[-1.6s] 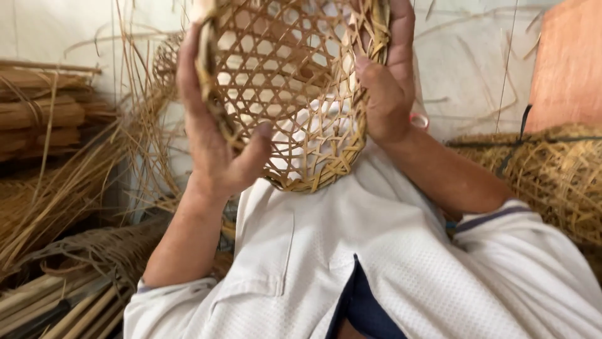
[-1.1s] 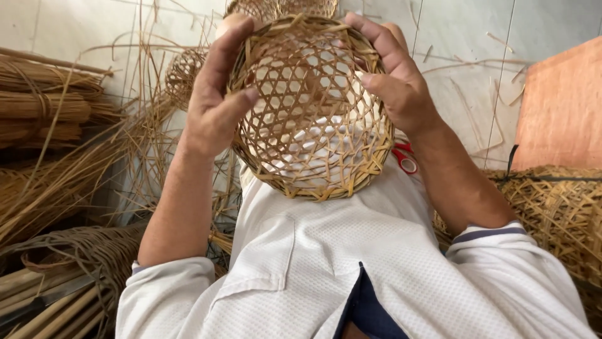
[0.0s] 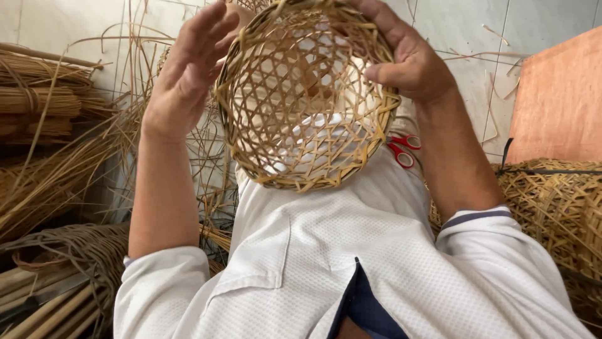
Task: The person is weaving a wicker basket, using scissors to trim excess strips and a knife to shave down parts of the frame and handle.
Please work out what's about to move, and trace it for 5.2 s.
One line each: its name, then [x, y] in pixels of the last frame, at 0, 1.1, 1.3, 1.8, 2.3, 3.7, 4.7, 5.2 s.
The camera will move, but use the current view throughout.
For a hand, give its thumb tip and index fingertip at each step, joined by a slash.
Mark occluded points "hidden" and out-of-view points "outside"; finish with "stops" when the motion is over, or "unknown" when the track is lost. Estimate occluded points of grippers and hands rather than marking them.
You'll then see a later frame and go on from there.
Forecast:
round open-weave wicker basket: [306, 94] [267, 100] [260, 93] [265, 105] [263, 112] [268, 123] [260, 104] [255, 92]
left hand: [207, 75]/[221, 10] [201, 101]/[185, 50] [186, 84]/[188, 50] [212, 148]/[214, 81] [238, 165]/[209, 140] [246, 166]/[208, 141] [245, 165]/[208, 112] [254, 155]/[223, 130]
right hand: [368, 75]/[349, 3] [325, 60]/[303, 27] [331, 37]/[295, 23] [343, 57]/[311, 42] [320, 73]/[348, 84] [318, 44]/[319, 74] [321, 61]/[313, 67] [328, 59]/[315, 51]

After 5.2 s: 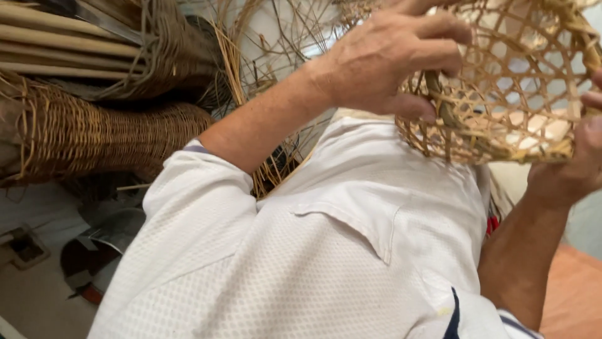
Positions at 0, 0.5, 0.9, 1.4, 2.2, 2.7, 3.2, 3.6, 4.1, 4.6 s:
round open-weave wicker basket: [503, 80] [526, 106] [538, 130] [551, 130] [557, 127] [532, 119] [508, 128] [511, 113] [486, 89] [510, 91]
left hand: [429, 127]/[451, 82] [482, 116]/[523, 38] [507, 158]/[519, 100] [510, 181]/[575, 103] [486, 201]/[487, 146] [495, 162]/[545, 91] [449, 93]/[557, 31] [481, 40]/outside [447, 37]/outside [457, 201]/[497, 155]
right hand: [592, 130]/[586, 107] outside [563, 177]/[575, 144] [578, 205]/[569, 184] outside [592, 172]/outside [566, 150]/outside [581, 140]/outside [497, 234]/[506, 233] [469, 252]/[481, 247]

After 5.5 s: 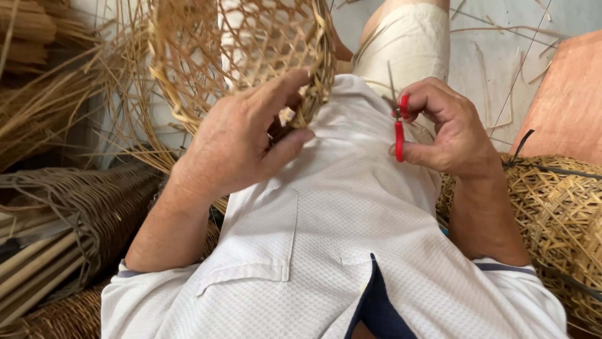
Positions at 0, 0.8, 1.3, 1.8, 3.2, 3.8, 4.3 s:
round open-weave wicker basket: [240, 52] [278, 52] [293, 49] [300, 47] [317, 43] [268, 58] [273, 53]
red-handled scissors: [399, 117] [389, 101] [396, 96] [382, 86] [400, 66] [389, 26] [412, 46]
left hand: [312, 135]/[311, 73] [337, 93]/[359, 42] [357, 64]/[370, 54] [380, 69]/[366, 58] [359, 24]/[340, 21] [209, 41]/[201, 19] [349, 36]/[338, 42]
right hand: [392, 149]/[401, 114] [401, 131]/[425, 108] [406, 128]/[446, 109] [385, 118]/[432, 102] [403, 96]/[425, 96] [372, 65]/[367, 63] [406, 82]/[408, 84]

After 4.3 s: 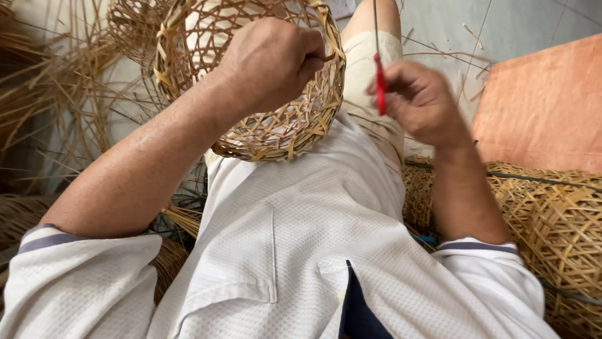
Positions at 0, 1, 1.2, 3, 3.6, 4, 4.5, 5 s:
round open-weave wicker basket: [249, 71] [245, 66] [252, 67] [252, 86] [251, 97] [264, 79] [272, 78] [282, 82]
red-handled scissors: [378, 66] [370, 38] [365, 43] hidden [385, 83] [346, 136] [337, 142] [329, 142]
left hand: [321, 56]/[311, 62] [311, 46]/[324, 48] [316, 49]/[329, 50] [302, 159]/[274, 144] [261, 157]/[246, 142] [287, 141]/[273, 120] [291, 131]/[284, 123] [295, 128]/[293, 135]
right hand: [375, 98]/[376, 99] [395, 65]/[415, 33] [392, 64]/[403, 39] unknown

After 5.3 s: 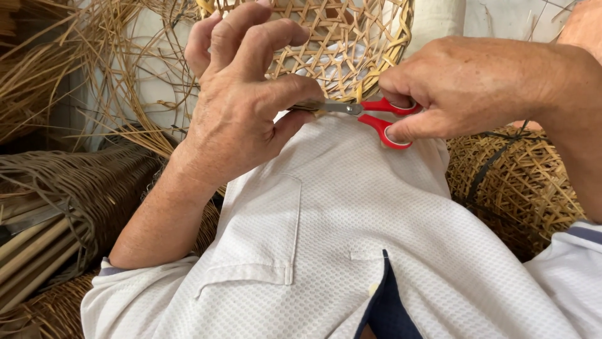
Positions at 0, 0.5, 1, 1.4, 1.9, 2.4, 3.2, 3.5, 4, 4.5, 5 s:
round open-weave wicker basket: [306, 33] [298, 30] [277, 11] [258, 12] [240, 6] [266, 11] [262, 22] [252, 23] [257, 28] [262, 18] [272, 9]
red-handled scissors: [360, 110] [427, 80] outside outside outside outside [410, 43] [410, 38] outside outside outside
left hand: [322, 101]/[315, 95] [314, 108]/[302, 81] [313, 110]/[304, 95] [251, 105]/[258, 68] [306, 76]/[293, 43] [239, 110]/[205, 30] [300, 121]/[280, 94] [295, 122]/[280, 88] [280, 91]/[267, 48] [259, 102]/[241, 56] [238, 84]/[240, 14]
right hand: [389, 137]/[419, 117] [438, 124]/[445, 88] [459, 31]/[407, 14] [456, 53]/[386, 31] [418, 68]/[358, 45] outside [421, 77]/[447, 47] [409, 58]/[436, 53] [405, 42]/[405, 10] outside outside

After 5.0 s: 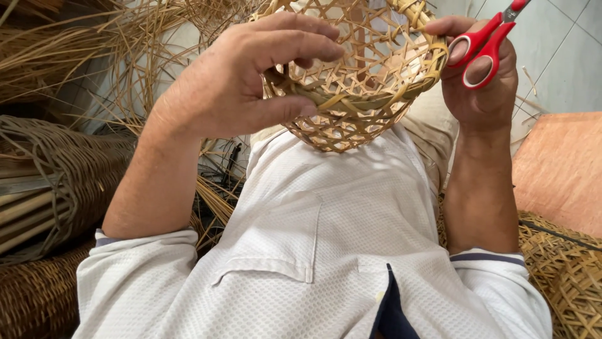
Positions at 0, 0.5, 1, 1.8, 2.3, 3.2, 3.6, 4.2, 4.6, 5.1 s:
round open-weave wicker basket: [348, 61] [349, 57] [348, 65] [356, 69] [359, 69] [369, 77] [362, 80] [367, 85] [380, 68] [379, 59]
red-handled scissors: [500, 24] [485, 63] [437, 149] [412, 131] [403, 138] [398, 140] [383, 145] [385, 144] [410, 124] [460, 80]
left hand: [322, 106]/[339, 59] [353, 131]/[349, 99] [370, 99]/[370, 101] [393, 119]/[389, 120] [391, 96]/[383, 89] [344, 128]/[364, 136] [361, 142]/[350, 134] [364, 115]/[353, 114] [298, 63]/[304, 63] [357, 116]/[340, 82]
right hand: [481, 65]/[454, 57] [450, 90]/[469, 80] [455, 181]/[476, 151] [438, 167]/[478, 136] [441, 160]/[461, 145] [430, 168]/[465, 143] [406, 174]/[437, 151] [412, 169]/[432, 150] [426, 157]/[437, 135] [424, 123]/[435, 96]

